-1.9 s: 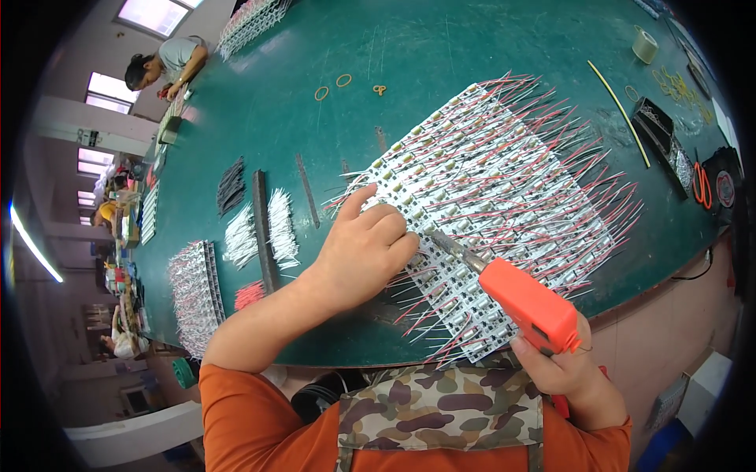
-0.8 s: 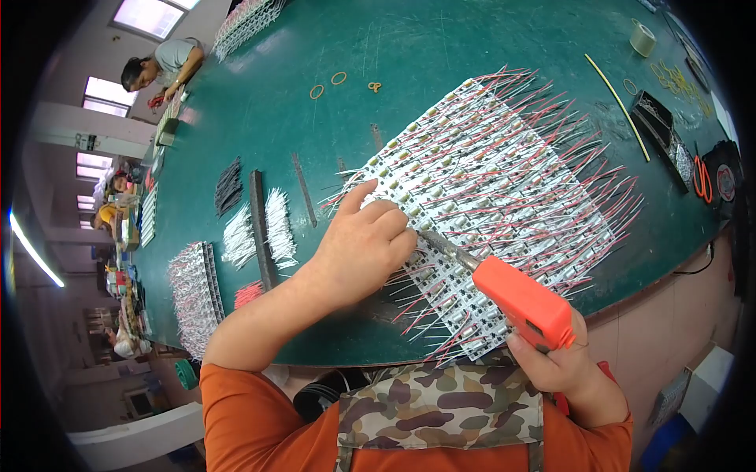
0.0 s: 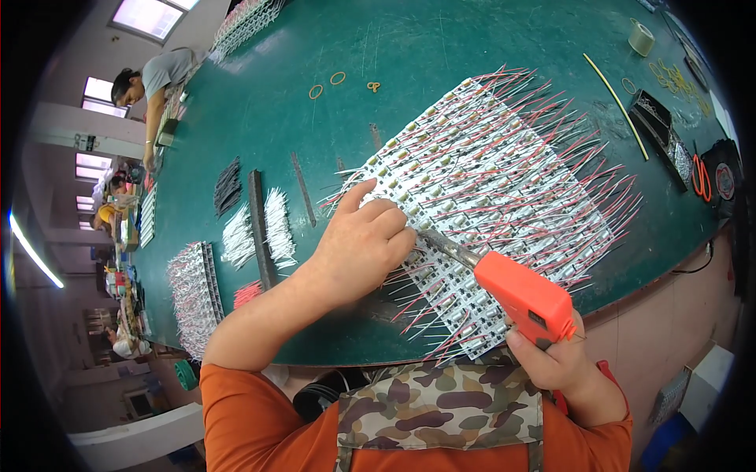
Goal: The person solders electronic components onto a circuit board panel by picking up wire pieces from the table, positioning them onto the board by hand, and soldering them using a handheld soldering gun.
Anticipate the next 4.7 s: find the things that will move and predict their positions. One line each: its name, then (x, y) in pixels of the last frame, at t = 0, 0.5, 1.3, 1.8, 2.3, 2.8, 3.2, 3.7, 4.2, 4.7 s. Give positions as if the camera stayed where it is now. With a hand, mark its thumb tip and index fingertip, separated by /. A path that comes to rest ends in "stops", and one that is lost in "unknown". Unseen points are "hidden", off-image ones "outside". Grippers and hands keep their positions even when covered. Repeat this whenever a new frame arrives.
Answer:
orange soldering gun: (517, 293) (517, 293) (526, 290) (537, 295) (537, 304) (527, 302) (525, 304) (548, 290) (557, 295) (589, 283)
right hand: (511, 339)/(516, 299) (509, 339)/(513, 299) (517, 339)/(520, 306) (521, 340)/(527, 309) (520, 348)/(526, 317) (516, 347)/(522, 316) (516, 348)/(523, 313) (533, 341)/(535, 308) (546, 344)/(547, 303) (571, 329)/(568, 308)

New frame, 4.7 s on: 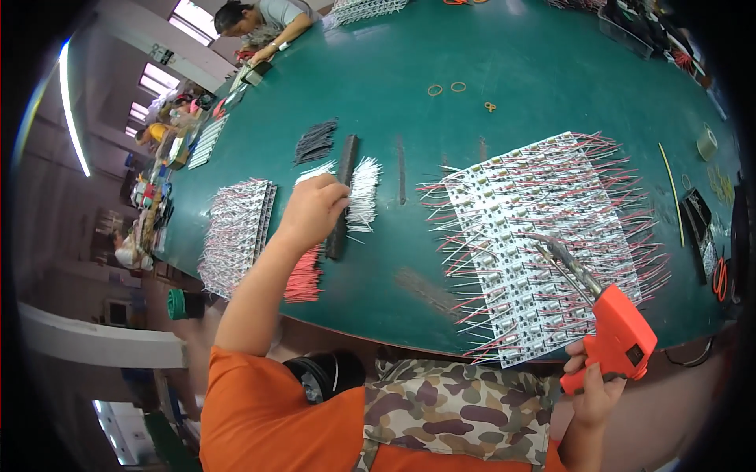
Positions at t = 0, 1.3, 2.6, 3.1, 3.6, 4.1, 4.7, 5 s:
orange soldering gun: (615, 328) (614, 333) (620, 334) (622, 337) (624, 338) (628, 342) (625, 343) (620, 344)
small bunch of white wire pieces: hidden hidden hidden hidden hidden hidden (411, 188) (451, 209)
left hand: (347, 198)/(347, 192) (353, 195)/(355, 192) (353, 189)/(347, 190) (352, 188)/(347, 187) (346, 192)/(349, 189) (377, 202)/(373, 204) (407, 192)/(400, 192) (444, 215)/(444, 209)
right hand: (592, 363)/(592, 346) (588, 367)/(593, 343) (594, 371)/(598, 346) (595, 375)/(597, 350) (599, 376)/(599, 350) (600, 378)/(603, 349) (596, 382)/(600, 350) (589, 382)/(597, 351)

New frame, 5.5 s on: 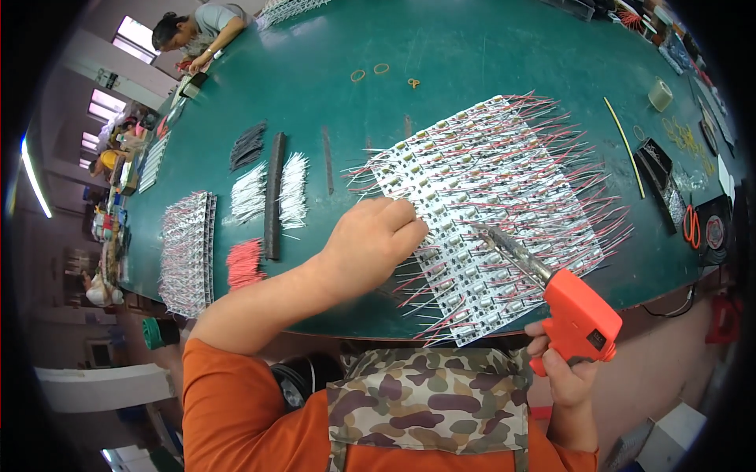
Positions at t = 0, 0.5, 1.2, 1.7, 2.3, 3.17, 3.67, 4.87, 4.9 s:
orange soldering gun: (574, 310) (566, 299) (539, 311) (531, 310) (525, 311) (523, 310) (538, 308) (532, 319) (532, 320)
small bunch of white wire pieces: (426, 234) (430, 242) (434, 242) (435, 240) (433, 237) (435, 235) hidden (440, 248) (440, 248)
left hand: (407, 243)/(418, 231) (416, 245)/(426, 234) (418, 250)/(422, 242) (418, 254)/(421, 245) (415, 252)/(418, 246) (414, 250)/(414, 247) unknown
right hand: (550, 354)/(551, 317) (547, 348)/(550, 295) (527, 349)/(527, 315) (516, 354)/(527, 313) (513, 353)/(525, 309) (513, 352)/(523, 311) (528, 345)/(524, 317) (520, 358)/(530, 317) (520, 359)/(530, 317)

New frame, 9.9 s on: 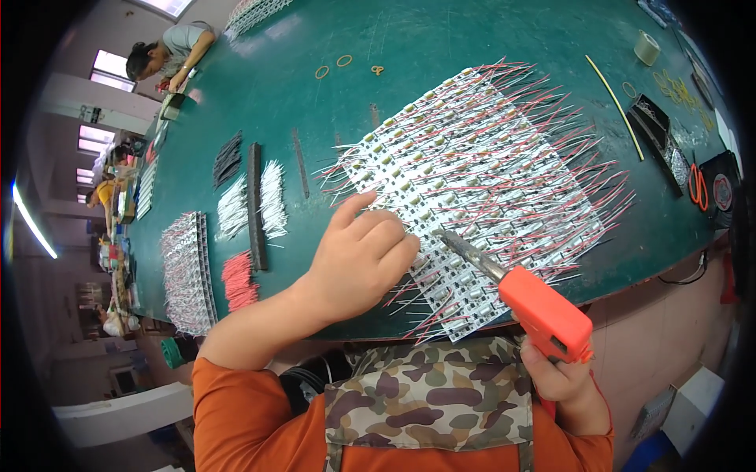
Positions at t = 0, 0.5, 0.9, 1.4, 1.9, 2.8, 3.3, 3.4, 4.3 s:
orange soldering gun: (541, 309) (536, 311) (531, 311) (534, 310) (534, 311) (519, 311) (526, 311) (530, 310) (537, 322)

